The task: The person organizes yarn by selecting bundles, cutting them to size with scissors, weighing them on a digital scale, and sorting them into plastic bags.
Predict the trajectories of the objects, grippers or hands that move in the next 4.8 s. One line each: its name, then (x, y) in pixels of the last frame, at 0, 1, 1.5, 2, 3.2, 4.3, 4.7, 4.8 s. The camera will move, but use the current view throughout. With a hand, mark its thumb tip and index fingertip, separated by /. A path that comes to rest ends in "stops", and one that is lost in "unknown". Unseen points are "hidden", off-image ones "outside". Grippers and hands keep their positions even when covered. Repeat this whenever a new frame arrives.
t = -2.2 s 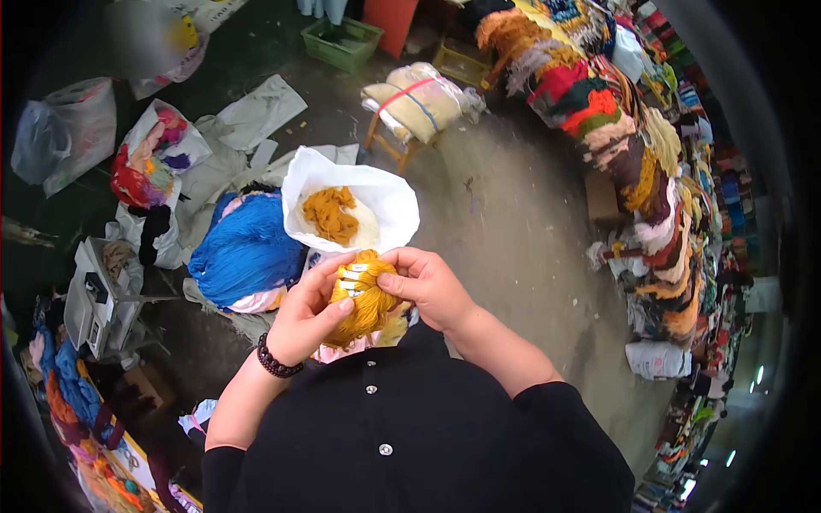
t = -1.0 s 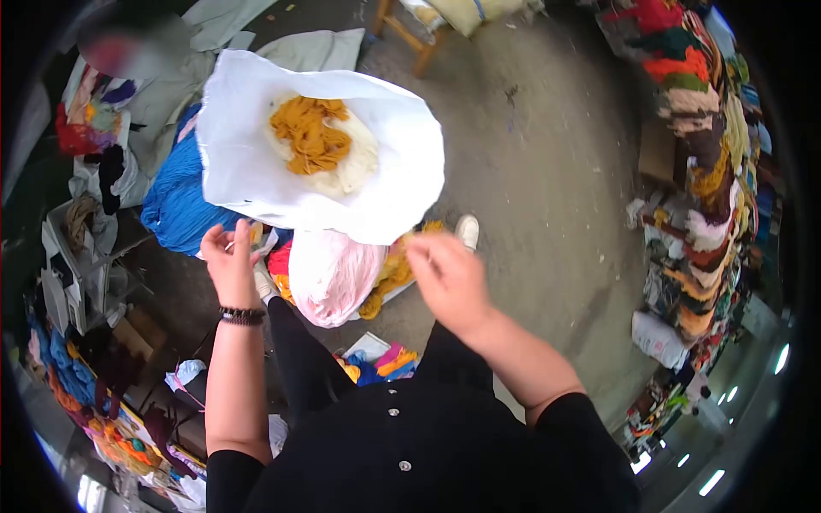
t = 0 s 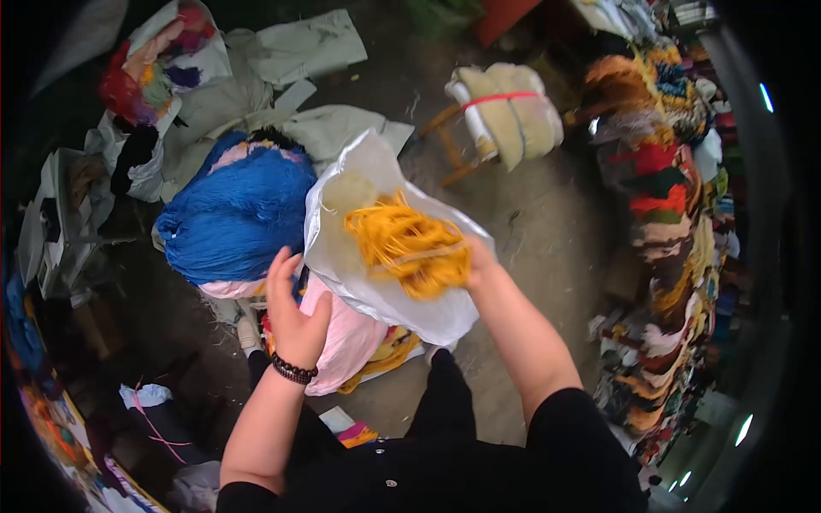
loose orange-yellow yarn bundle: (408, 246) (251, 382) (42, 390) (54, 429) stops
small white yarn skein: hidden hidden hidden hidden (353, 223) (320, 500) (209, 437) (225, 438)
left hand: (325, 297)/(300, 258) (236, 499)/(213, 468) unknown
right hand: (432, 227)/(403, 223) (266, 509)/(222, 464) (270, 423)/(270, 401) (368, 362)/(370, 349) (335, 233)/(339, 224) (357, 380)/(335, 373) (376, 268)/(373, 264) (376, 273)/(374, 270)

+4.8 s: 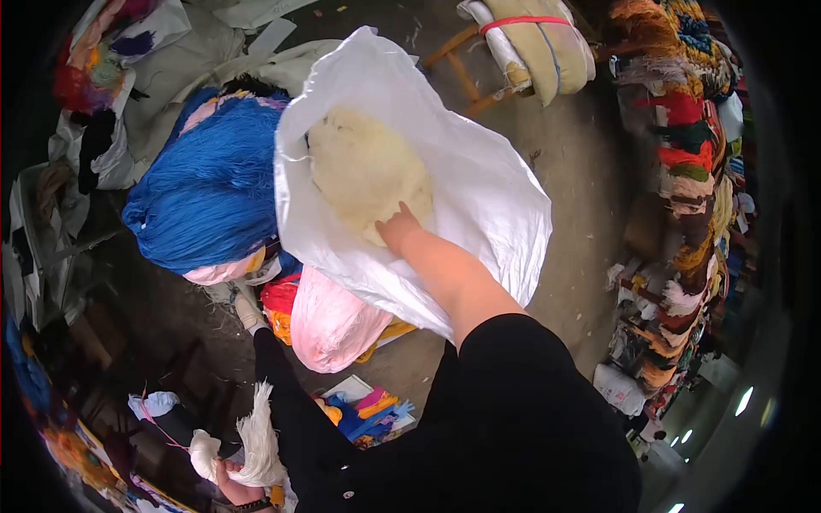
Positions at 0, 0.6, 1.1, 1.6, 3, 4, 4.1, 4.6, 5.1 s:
white woven plastic sack: (413, 182) (413, 182) (413, 182) (413, 182) (373, 192) (380, 141) (379, 143) (376, 194) (390, 200)
small white yarn skein: (237, 455) (232, 448) outside outside outside outside outside (327, 503) outside
small white yarn skein: (387, 221) (490, 225) outside outside outside outside outside (325, 499) outside
left hand: (213, 458)/(219, 462) (227, 455)/(229, 448) outside outside outside outside outside (326, 511)/(321, 504) outside
right hand: (388, 233)/(385, 230) (525, 240)/(504, 213) outside outside (438, 243)/(443, 224) (502, 174)/(496, 173) (510, 172)/(505, 168) (503, 250)/(495, 253) (502, 268)/(501, 257)

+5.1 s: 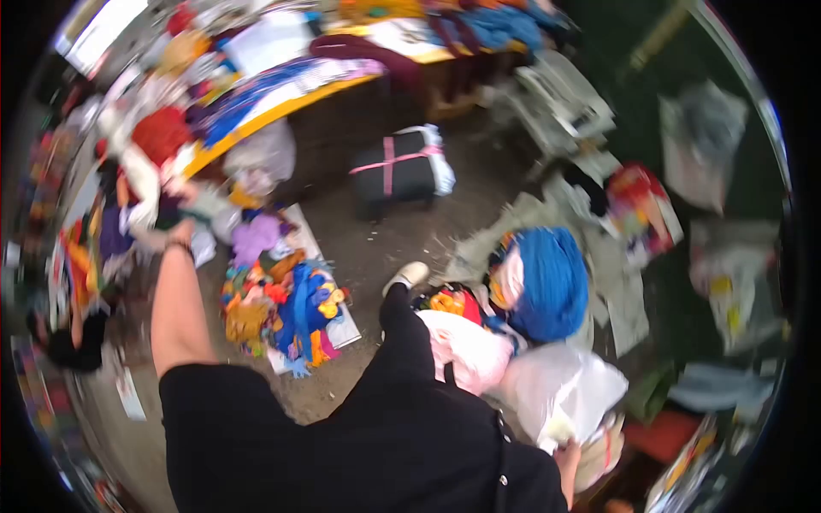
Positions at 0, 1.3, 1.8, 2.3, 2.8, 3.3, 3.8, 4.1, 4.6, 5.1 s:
white woven plastic sack: (562, 395) (569, 394) (559, 373) (559, 379) (558, 391) stops
large cream yarn bundle: hidden (537, 373) (523, 380) (526, 377) (555, 396) (607, 504) outside (461, 506) (446, 457) (448, 450)
left hand: (193, 218)/(189, 220) (586, 358)/(593, 353) (583, 346)/(589, 340) (583, 350)/(587, 347) (574, 350)/(583, 336) (537, 332)/(548, 322) (472, 334)/(476, 329) (444, 344)/(446, 339) (414, 325)/(415, 322) (406, 327)/(407, 325)
right hand: (572, 435)/(569, 436) (561, 373)/(561, 370) (557, 363)/(563, 358) (552, 370)/(561, 363) (559, 416)/(564, 408) outside outside outside (435, 467)/(438, 473) (438, 453)/(440, 459)

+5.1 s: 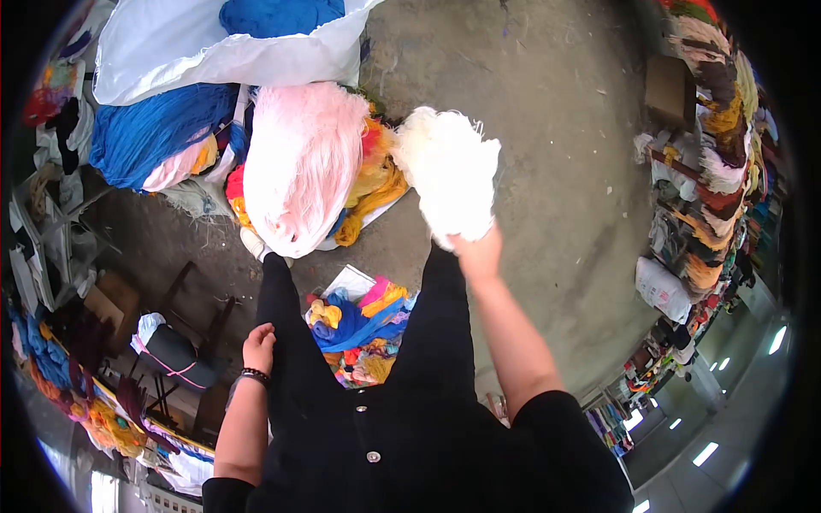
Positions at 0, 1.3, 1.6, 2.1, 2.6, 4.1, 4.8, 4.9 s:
white woven plastic sack: (237, 45) (260, 40) (229, 57) (242, 54) (233, 72) (260, 55) (293, 6) (293, 6)
left hand: (270, 334)/(270, 325) (231, 110)/(218, 107) (222, 106)/(215, 101) (216, 116)/(201, 116) (223, 107)/(213, 103) (220, 128)/(200, 118) (151, 59)/(122, 54) (201, 22)/(195, 8)
right hand: (447, 228)/(461, 209) (336, 62)/(335, 62) (318, 57)/(308, 57) (299, 13)/(281, 4) (310, 65)/(289, 75) (317, 44)/(306, 45) (301, 23)/(286, 28) (302, 24)/(286, 29)

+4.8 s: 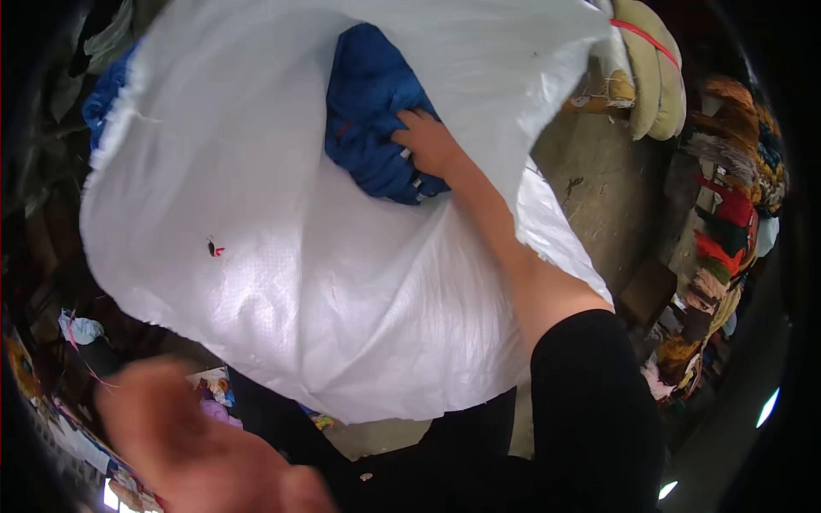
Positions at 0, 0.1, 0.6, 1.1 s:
left hand: (323, 452)/(199, 378) (428, 390)/(428, 329) (431, 235)/(428, 227) (435, 218)/(429, 209)

